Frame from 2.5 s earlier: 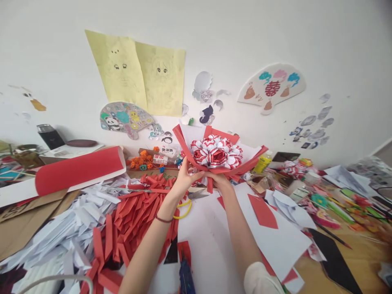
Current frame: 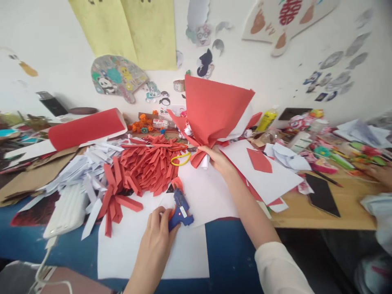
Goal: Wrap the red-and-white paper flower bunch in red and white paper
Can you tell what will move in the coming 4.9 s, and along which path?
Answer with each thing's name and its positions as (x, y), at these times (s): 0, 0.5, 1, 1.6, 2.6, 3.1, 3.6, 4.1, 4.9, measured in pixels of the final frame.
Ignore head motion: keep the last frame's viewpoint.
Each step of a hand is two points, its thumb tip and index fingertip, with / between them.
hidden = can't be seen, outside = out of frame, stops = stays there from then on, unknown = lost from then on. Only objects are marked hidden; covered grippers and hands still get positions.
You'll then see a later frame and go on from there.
paper flower bouquet in red and white wrapping: (209, 118) (217, 123) (216, 128) (215, 132) (200, 136) stops
blue hot glue gun: (181, 209) (183, 202) (184, 202) (184, 201) (185, 213) (190, 220) (188, 220) (185, 227) (184, 225)
small red paper scrap: (177, 184) (177, 184) (177, 184) (177, 184) (177, 184) (195, 189) (196, 189) (195, 192) (193, 193)
left hand: (177, 221)/(173, 208) (179, 214)/(176, 201) (179, 213)/(175, 197) (179, 217)/(173, 199) (168, 224)/(173, 207) (172, 228)/(178, 212) (171, 230)/(176, 214) (169, 240)/(176, 222) (168, 237)/(175, 221)
right hand: (199, 147)/(201, 145) (205, 145)/(210, 156) unknown

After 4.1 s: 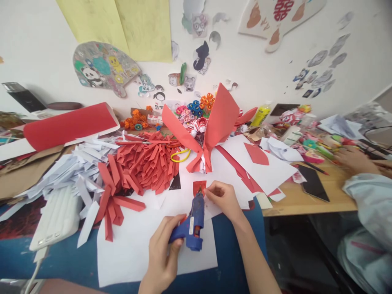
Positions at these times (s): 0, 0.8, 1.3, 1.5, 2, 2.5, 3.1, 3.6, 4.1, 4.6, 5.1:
blue hot glue gun: (194, 224) (192, 222) (192, 221) (193, 221) (188, 219) (193, 221) (191, 220) (190, 219) (191, 218) (189, 217) (193, 219)

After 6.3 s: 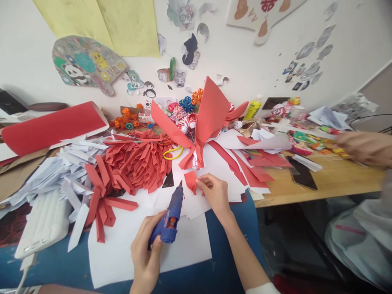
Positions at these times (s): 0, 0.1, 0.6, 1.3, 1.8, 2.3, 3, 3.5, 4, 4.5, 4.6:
blue hot glue gun: (171, 216) (172, 216) (170, 217) (172, 210) (171, 196) (170, 192) (169, 191) (168, 193) (165, 194) stops
long translucent glue stick: hidden hidden hidden (267, 144) (243, 235) (225, 248) (229, 247) (224, 251) (188, 259) (79, 250) (77, 239)
left hand: (161, 233)/(165, 215) (162, 234)/(165, 216) (159, 235)/(163, 217) (162, 226)/(167, 211) (165, 213)/(163, 198) (165, 208)/(161, 195) (166, 208)/(160, 197) (168, 213)/(161, 196) (165, 207)/(157, 196) (165, 203)/(170, 212) (164, 202)/(170, 210)
right hand: (197, 180)/(197, 182) (199, 179)/(197, 182) (248, 154)/(249, 149) (260, 143)/(262, 143) (213, 221)/(211, 221) (209, 232)/(205, 229) (209, 226)/(205, 224) (203, 225)/(197, 226) (195, 237)/(181, 239) (191, 192)/(198, 191) (191, 192)/(196, 193)

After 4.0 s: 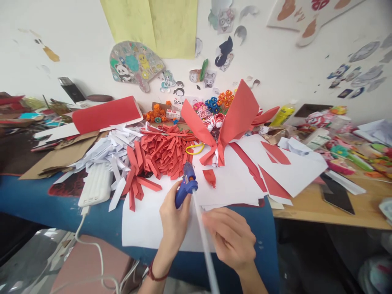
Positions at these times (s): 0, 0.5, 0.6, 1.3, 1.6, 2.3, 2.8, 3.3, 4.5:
blue hot glue gun: (188, 182) (188, 180) (187, 181) (183, 179) (184, 180) (187, 183) (185, 184) (179, 185) (165, 189)
long translucent glue stick: (204, 241) (123, 208) (122, 200) (125, 188) (121, 194) (117, 208) (122, 225) (144, 234) (123, 238)
left hand: (187, 193)/(181, 182) (188, 189)/(190, 199) (187, 188)/(189, 197) (180, 185)/(181, 201) (183, 187)/(180, 203) (186, 190)/(186, 199) (186, 192)/(184, 197) (180, 195)/(177, 202) (168, 200)/(168, 212)
right hand: (215, 220)/(206, 216) (209, 186)/(216, 186) (210, 186)/(214, 188) (210, 187)/(214, 188) (210, 187)/(214, 188) (212, 186)/(215, 188) (213, 186)/(215, 187) (212, 185)/(214, 185) (222, 203)/(208, 198)

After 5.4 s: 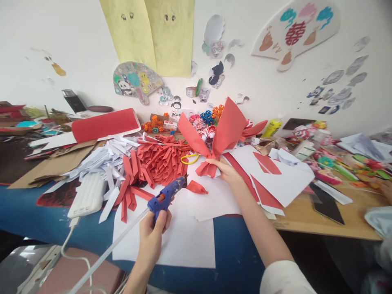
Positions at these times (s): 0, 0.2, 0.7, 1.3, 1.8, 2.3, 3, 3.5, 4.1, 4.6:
paper flower bouquet in red and white wrapping: (215, 137) (217, 131) (197, 127) (183, 137) (181, 137) (177, 141) (184, 138) (201, 122) (206, 124) (206, 128)
blue hot glue gun: (165, 198) (169, 197) (178, 197) (188, 193) (187, 188) (188, 186) (186, 193) (182, 199) (180, 199) (186, 204)
long translucent glue stick: (110, 249) (119, 246) (142, 245) (167, 249) (161, 248) (160, 248) (171, 253) (169, 260) (167, 259) (175, 260)
left hand: (164, 208)/(167, 222) (168, 206)/(171, 220) (177, 206)/(179, 216) (186, 203)/(186, 197) (185, 198)/(186, 196) (186, 198)/(188, 199) (185, 204)/(184, 201) (180, 210)/(179, 205) (179, 210)/(177, 201) (182, 215)/(181, 203)
right hand: (207, 160)/(207, 157) (206, 158)/(209, 154) (202, 161)/(207, 149) (199, 167)/(201, 150) (200, 169)/(201, 150) (201, 168)/(200, 149) (203, 167)/(205, 148) (205, 159)/(207, 150) (210, 156)/(208, 158) (208, 160)/(207, 158)

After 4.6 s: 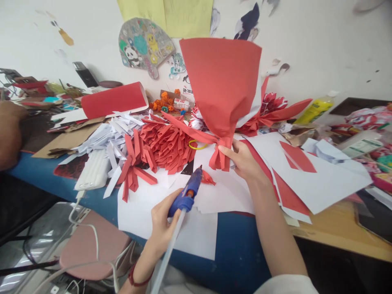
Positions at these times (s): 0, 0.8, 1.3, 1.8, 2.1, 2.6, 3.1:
paper flower bouquet in red and white wrapping: (220, 100) (226, 98) (232, 99) (244, 92) (239, 96) (240, 96) (258, 96)
blue hot glue gun: (187, 194) (202, 195) (197, 199) (199, 185) (204, 189) (200, 170) (203, 173)
long translucent glue stick: (168, 252) (214, 252) (207, 255) (207, 246) (215, 251) (207, 239) (213, 229)
left hand: (182, 205)/(182, 191) (196, 203)/(194, 191) (189, 209)/(189, 193) (192, 196)/(191, 182) (196, 199)/(196, 185) (193, 180)/(192, 168) (198, 180)/(195, 169)
right hand: (220, 146)/(219, 143) (221, 147)/(221, 141) (224, 147)/(225, 141) (229, 143)/(231, 137) (227, 145)/(228, 137) (228, 143)/(229, 137) (235, 139)/(238, 136)

